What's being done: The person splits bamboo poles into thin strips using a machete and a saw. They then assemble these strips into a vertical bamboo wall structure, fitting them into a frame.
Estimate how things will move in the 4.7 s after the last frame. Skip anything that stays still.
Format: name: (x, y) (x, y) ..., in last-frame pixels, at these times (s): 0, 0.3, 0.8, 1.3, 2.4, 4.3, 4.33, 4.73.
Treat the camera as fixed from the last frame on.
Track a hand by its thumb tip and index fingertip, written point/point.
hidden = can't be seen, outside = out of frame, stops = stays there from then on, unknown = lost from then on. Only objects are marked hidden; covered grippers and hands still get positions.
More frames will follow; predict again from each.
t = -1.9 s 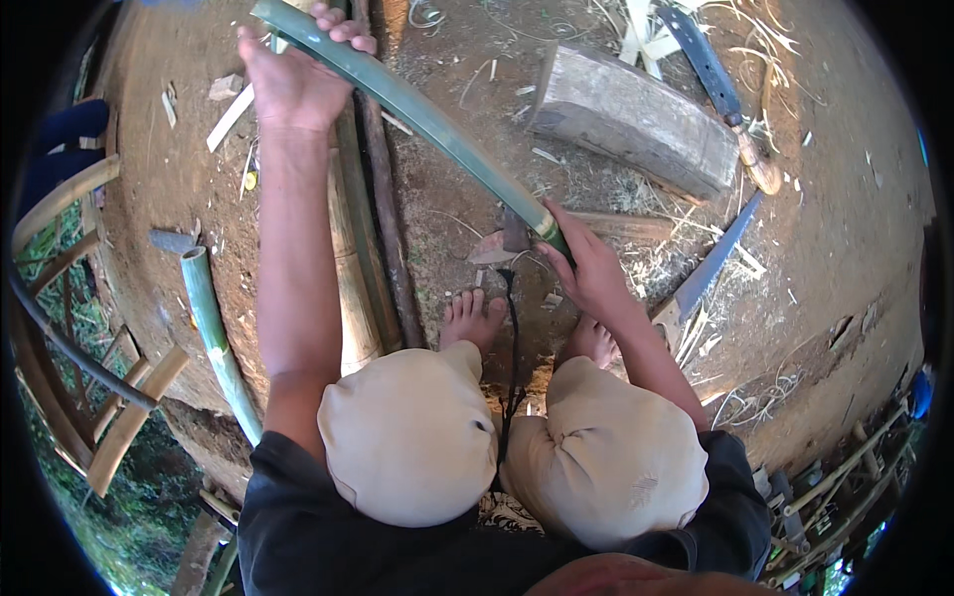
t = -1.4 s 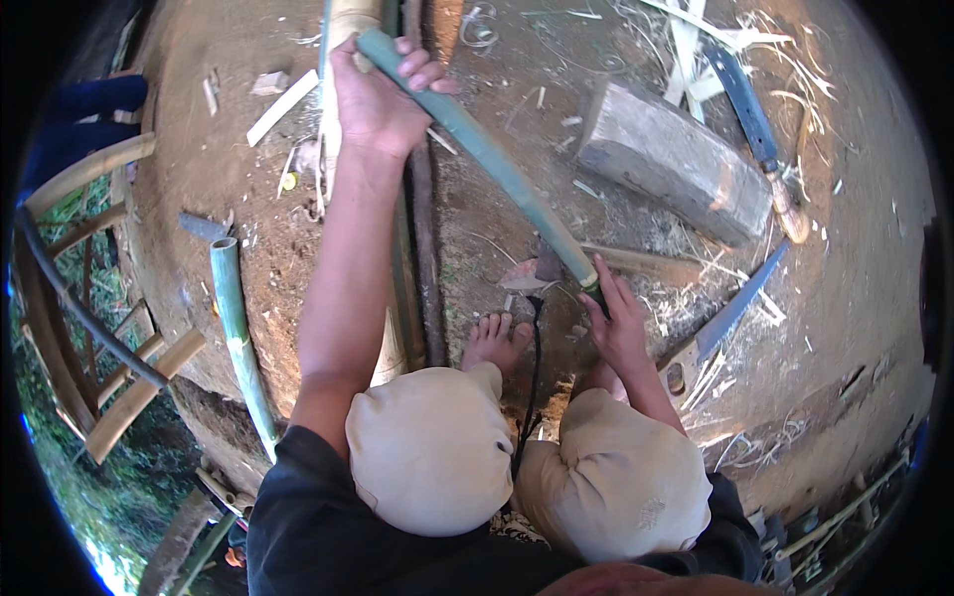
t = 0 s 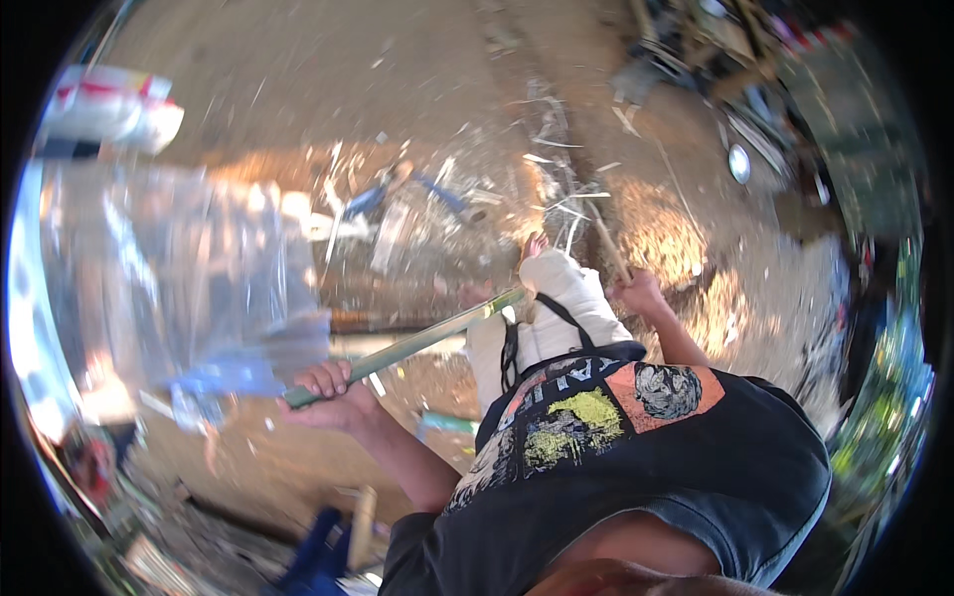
long green bamboo strip: (410, 347) (542, 266) (788, 268) (842, 270) (872, 255) hidden hidden hidden
wooden-handled hatchet hammer: (608, 246) (704, 274) (821, 352) (863, 351) (902, 297) hidden hidden hidden
left hand: (276, 401)/(315, 396) (366, 240)/(407, 255) (760, 162)/(766, 174) (816, 167)/(819, 182) (864, 255)/(864, 249) unknown
right hand: (609, 289)/(621, 283) (665, 281)/(657, 292) (798, 330)/(792, 341) (853, 334)/(848, 347) (898, 285)/(893, 288) unknown

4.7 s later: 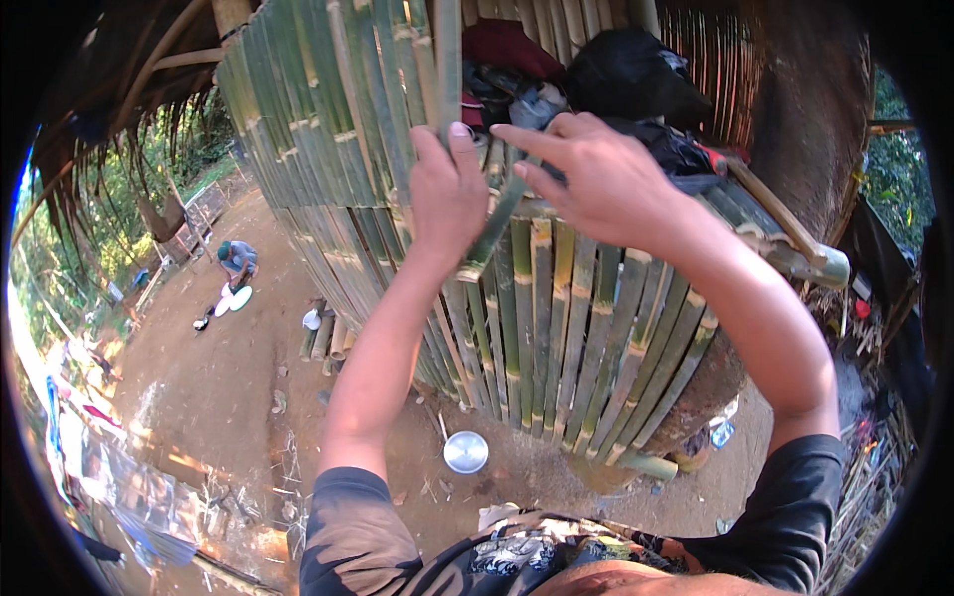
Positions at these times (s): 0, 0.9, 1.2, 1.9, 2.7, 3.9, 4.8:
long green bamboo strip: (449, 82) (469, 120) (466, 65) (461, 78) (472, 86) (459, 27) (469, 106)
left hand: (464, 127)/(442, 141) (470, 206)/(458, 187) (488, 215)/(469, 187) (478, 202)/(460, 176) unknown
right hand: (535, 159)/(528, 128) (442, 23)/(449, 37) (456, 29)/(461, 40) (446, 35)/(462, 45) (437, 30)/(458, 46) (451, 37)/(466, 49) (452, 33)/(466, 43)

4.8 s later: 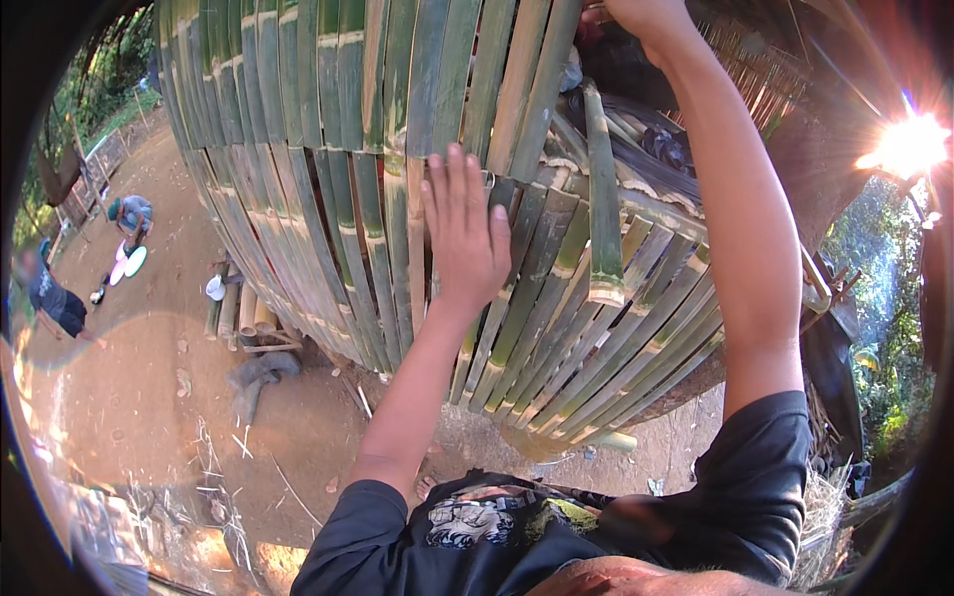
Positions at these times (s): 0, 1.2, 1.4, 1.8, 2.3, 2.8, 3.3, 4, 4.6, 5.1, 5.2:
long green bamboo strip: (558, 45) outside outside outside outside outside outside (551, 16) (535, 16) outside outside
left hand: (492, 202)/(471, 150) (533, 199)/(516, 144) (535, 196)/(514, 138) (573, 73)/(517, 3) (588, 36)/outside (576, 34)/outside (572, 26)/outside unknown
right hand: outside outside outside outside outside outside outside outside (707, 86)/(696, 84) (717, 158)/(700, 151) (709, 163)/(695, 157)

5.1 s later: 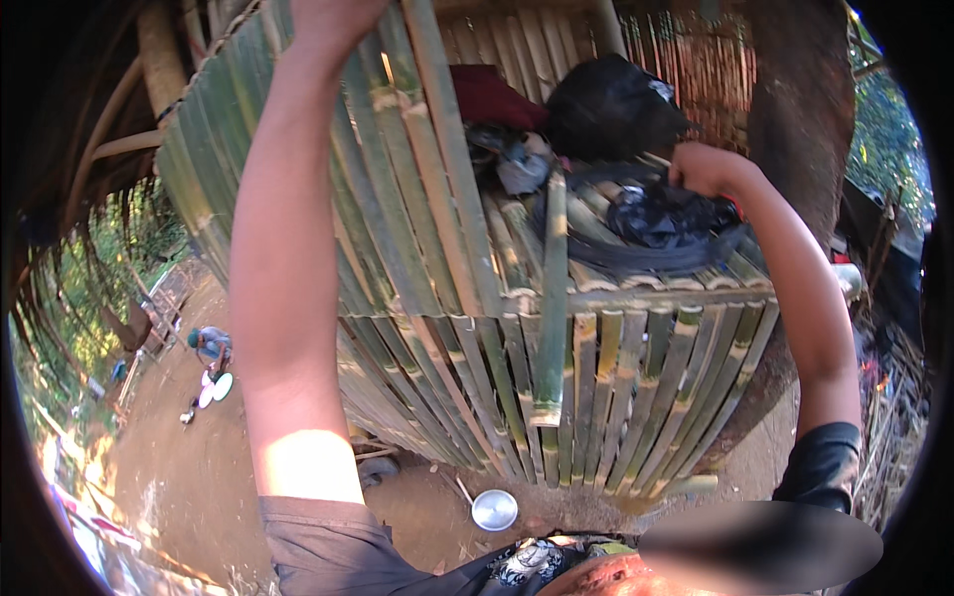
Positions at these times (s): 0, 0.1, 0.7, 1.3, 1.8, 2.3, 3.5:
long green bamboo strip: (450, 142) (443, 137) (451, 132) (476, 135) (492, 132) (465, 116) (462, 116)
right hand: (692, 187)/(674, 187) (685, 198)/(671, 196) (693, 171)/(677, 168) (645, 77)/(643, 72) (540, 37)/(544, 28) outside outside

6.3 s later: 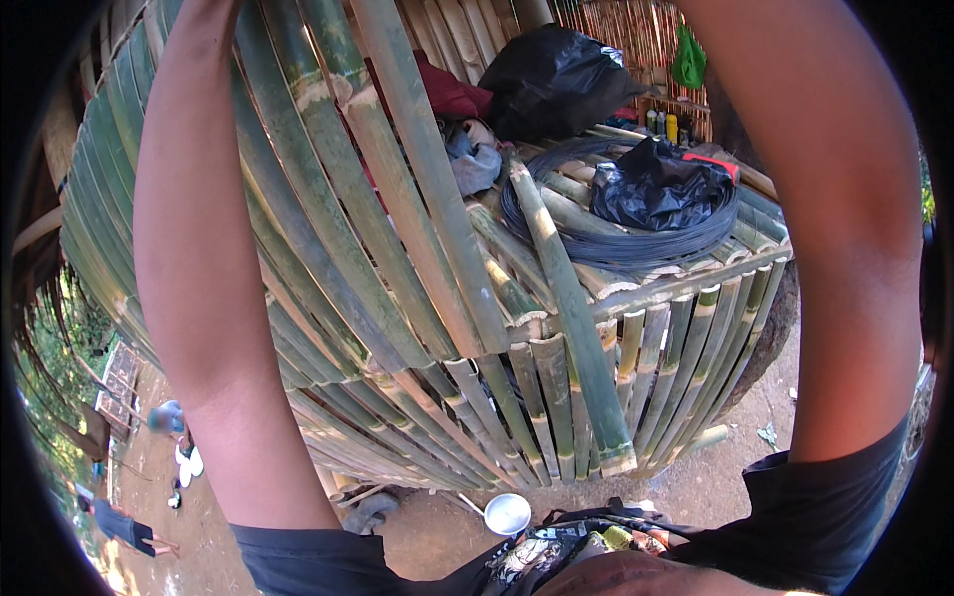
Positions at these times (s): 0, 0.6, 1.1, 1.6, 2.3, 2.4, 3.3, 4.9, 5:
long green bamboo strip: (429, 156) (420, 145) (412, 135) (406, 99) (414, 83) (414, 84) (416, 79) (432, 85) (433, 84)
wooden-handled hatchet hammer: (753, 177) (753, 177) (763, 184) (760, 143) hidden hidden hidden outside outside

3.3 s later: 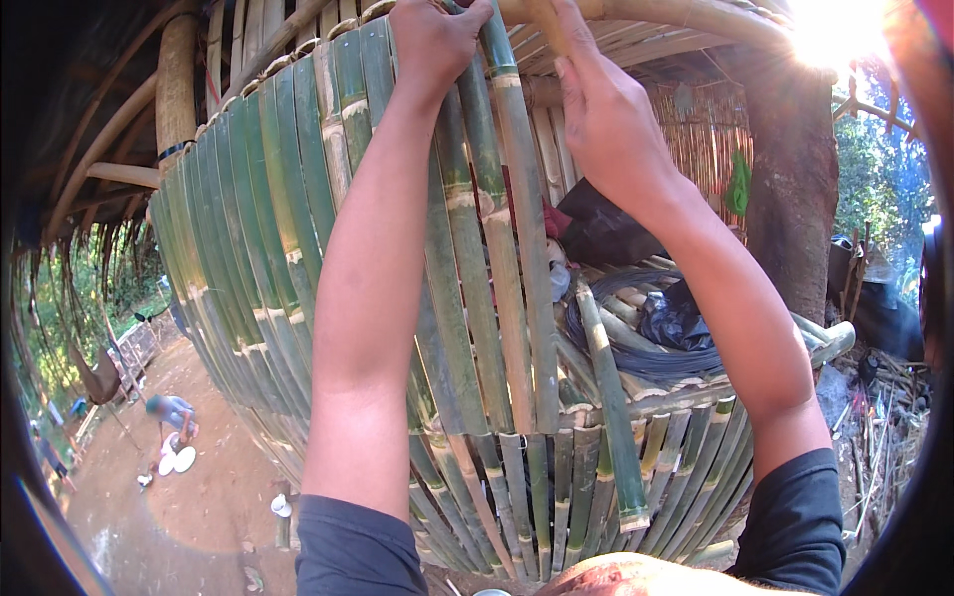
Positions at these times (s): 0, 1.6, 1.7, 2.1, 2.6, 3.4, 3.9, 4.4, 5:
long green bamboo strip: (526, 201) (537, 209) (538, 208) (540, 203) (536, 207) (535, 214) (532, 227) (557, 323) (534, 218)
wooden-handled hatchet hammer: (549, 24) (551, 32) (557, 35) (546, 38) (557, 35) (564, 91) (562, 104) (562, 110) (562, 119)
left hand: outside outside/(469, 0) outside/(468, 0) outside outside (492, 12)/outside (490, 50)/outside (504, 207)/(465, 152) (563, 386)/(541, 343)
right hand: (573, 69)/outside (559, 69)/(557, 1) (559, 65)/outside (560, 69)/outside (560, 64)/outside (510, 113)/(547, 96) (505, 109)/(530, 99) (516, 110)/(535, 114) (518, 85)/(535, 91)

